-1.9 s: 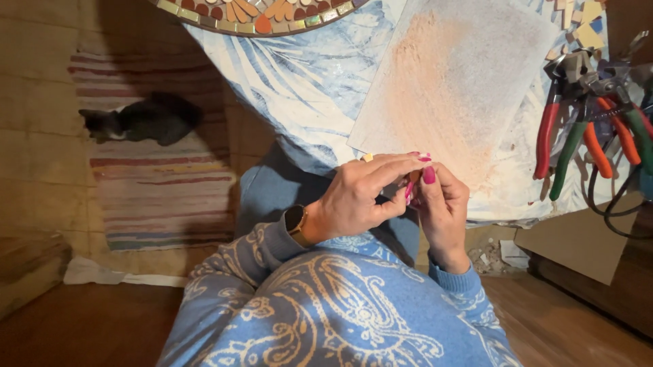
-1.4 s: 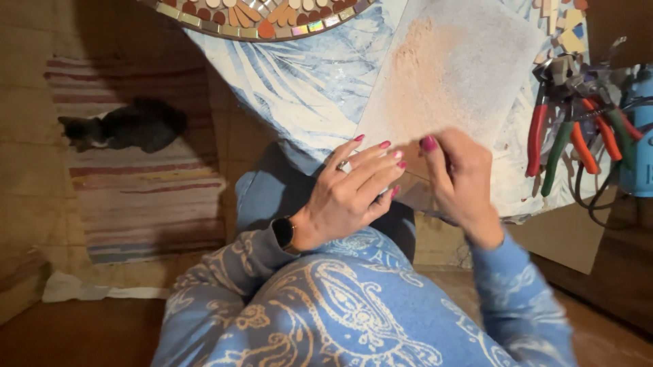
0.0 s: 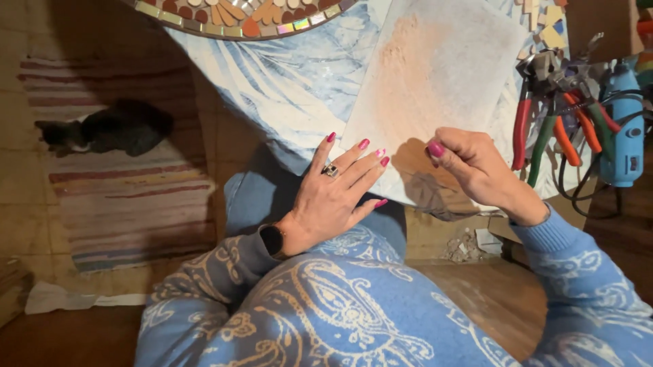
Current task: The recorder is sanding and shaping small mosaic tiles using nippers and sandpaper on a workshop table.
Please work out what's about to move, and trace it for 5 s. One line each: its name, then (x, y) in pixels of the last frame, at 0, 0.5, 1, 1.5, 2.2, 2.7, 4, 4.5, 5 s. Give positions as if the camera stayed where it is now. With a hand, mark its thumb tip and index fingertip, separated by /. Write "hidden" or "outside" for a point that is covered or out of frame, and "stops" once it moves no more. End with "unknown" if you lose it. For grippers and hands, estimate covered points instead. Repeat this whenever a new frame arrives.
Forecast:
small brown mosaic tile: hidden hidden hidden (413, 168) (400, 172) (398, 178) hidden hidden hidden
left hand: (377, 203)/(384, 163) (374, 203)/(379, 165) (377, 202)/(381, 164) (387, 185)/(399, 147) (397, 188)/(409, 156) (399, 192)/(416, 153) (381, 198)/(386, 167) (379, 199)/(384, 160) (376, 205)/(385, 163)
right hand: (433, 148)/(440, 161) (397, 123)/(404, 115) (410, 169)/(419, 171) (420, 172)/(416, 181) (408, 174)/(391, 177) (405, 181)/(390, 181) (397, 109)/(402, 101) (434, 178)/(431, 165) (379, 75)/(391, 83)

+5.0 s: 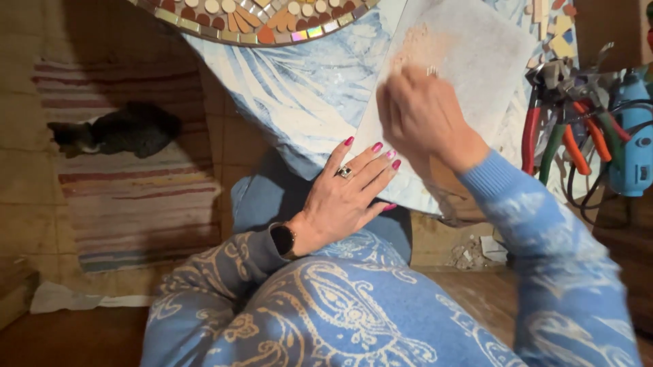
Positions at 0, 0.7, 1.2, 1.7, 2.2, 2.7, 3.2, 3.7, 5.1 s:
small brown mosaic tile: hidden (419, 175) (408, 184) (413, 184) (409, 184) (409, 185) (410, 184) (413, 183) (406, 179)
left hand: (383, 207)/(393, 166) (405, 198)/(417, 149) (409, 195)/(426, 168) (410, 202)/(434, 169) (409, 197)/(426, 175) (410, 195)/(425, 174) (411, 199)/(430, 173) (408, 203)/(430, 168) (403, 196)/(423, 172)
right hand: (388, 79)/(400, 86) (423, 178)/(410, 185) (413, 185)/(397, 187) (422, 182)/(401, 192) (420, 187)/(398, 191) (414, 189)/(399, 192) (423, 187)/(403, 194) (426, 188)/(401, 181) (419, 187)/(400, 185)

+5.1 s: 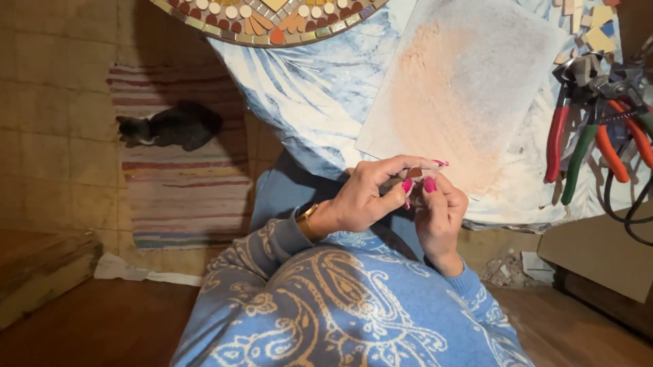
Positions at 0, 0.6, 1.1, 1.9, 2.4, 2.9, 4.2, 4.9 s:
left hand: (406, 188)/(429, 165) (408, 194)/(430, 166) (410, 193)/(429, 156) (405, 189)/(430, 163) (410, 196)/(431, 168) (403, 193)/(430, 170) (401, 194)/(424, 170) (398, 195)/(408, 170)
right hand: (430, 183)/(411, 181) (426, 180)/(410, 185) (432, 177)/(415, 172) (426, 185)/(412, 182) (427, 179)/(413, 192) (425, 184)/(409, 192) (422, 187)/(408, 184) (415, 106)/(422, 98)

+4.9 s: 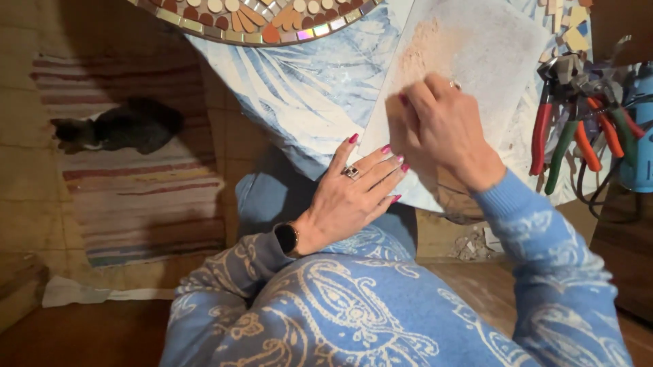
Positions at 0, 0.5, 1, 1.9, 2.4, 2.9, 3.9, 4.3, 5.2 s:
small brown mosaic tile: hidden hidden hidden hidden (370, 59) hidden hidden (426, 160) hidden
left hand: (390, 197)/(400, 172) (391, 198)/(398, 169) (408, 167)/(429, 136) (385, 88)/(405, 56) (367, 89)/(389, 35) (382, 130)/(418, 76) (403, 204)/(440, 161) (417, 191)/(428, 134) (389, 216)/(399, 168)
right hand: (404, 106)/(411, 99) (420, 175)/(420, 151) (478, 131)/(479, 131) (405, 77)/(381, 52) (401, 60)/(385, 20) (391, 107)/(390, 68) (417, 176)/(422, 151) (426, 171)/(425, 179) (432, 170)/(433, 161)

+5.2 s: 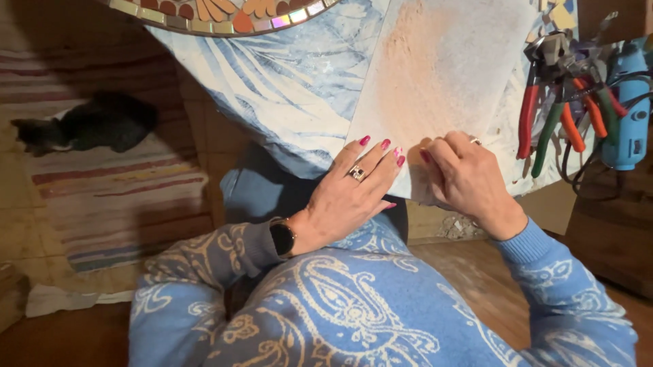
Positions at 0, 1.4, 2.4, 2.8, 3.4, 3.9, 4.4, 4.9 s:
left hand: (384, 206)/(396, 158) (385, 200)/(398, 159) (385, 201)/(397, 167) (384, 196)/(395, 164) (381, 198)/(395, 163) (381, 205)/(392, 164) (380, 203)/(396, 162) (403, 191)/(414, 144)
right hand: (427, 159)/(428, 150) (420, 150)/(424, 153) (393, 116)/(400, 116) (405, 142)/(407, 140) (383, 104)/(394, 107) (409, 140)/(411, 135) (434, 167)/(435, 163) (442, 166)/(442, 167)

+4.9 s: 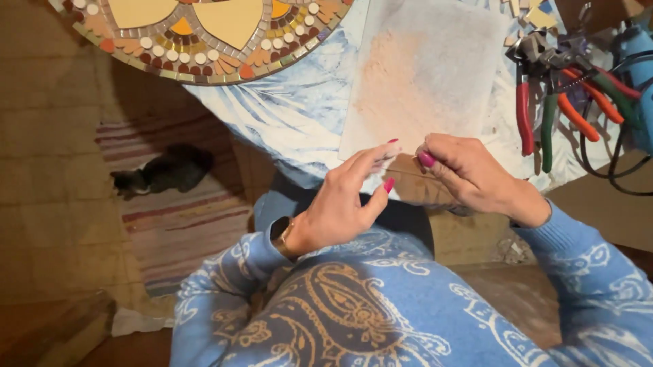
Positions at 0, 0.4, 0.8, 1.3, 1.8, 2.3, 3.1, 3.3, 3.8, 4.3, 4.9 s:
small brown mosaic tile: (419, 151) (410, 166) (408, 165) (393, 160) (405, 165) (403, 168) (396, 171) (396, 172) (394, 174) hidden hidden
left hand: (386, 187)/(390, 144) (387, 197)/(410, 159) (390, 199)/(415, 157) (381, 188)/(404, 151) (392, 204)/(415, 147) (390, 183)/(408, 147) (387, 183)/(396, 157) (388, 183)/(393, 156) (388, 184)/(391, 157) (375, 198)/(378, 174) (377, 208)/(377, 171)
right hand: (424, 161)/(427, 163) (428, 160)/(428, 154) (444, 146)/(444, 143) (422, 145)/(407, 135) (412, 166)/(403, 185) (411, 168)/(400, 175) (403, 170)/(392, 169) (403, 173)/(393, 174) (403, 176)/(392, 181) (395, 139)/(392, 136) (387, 148)/(394, 146)

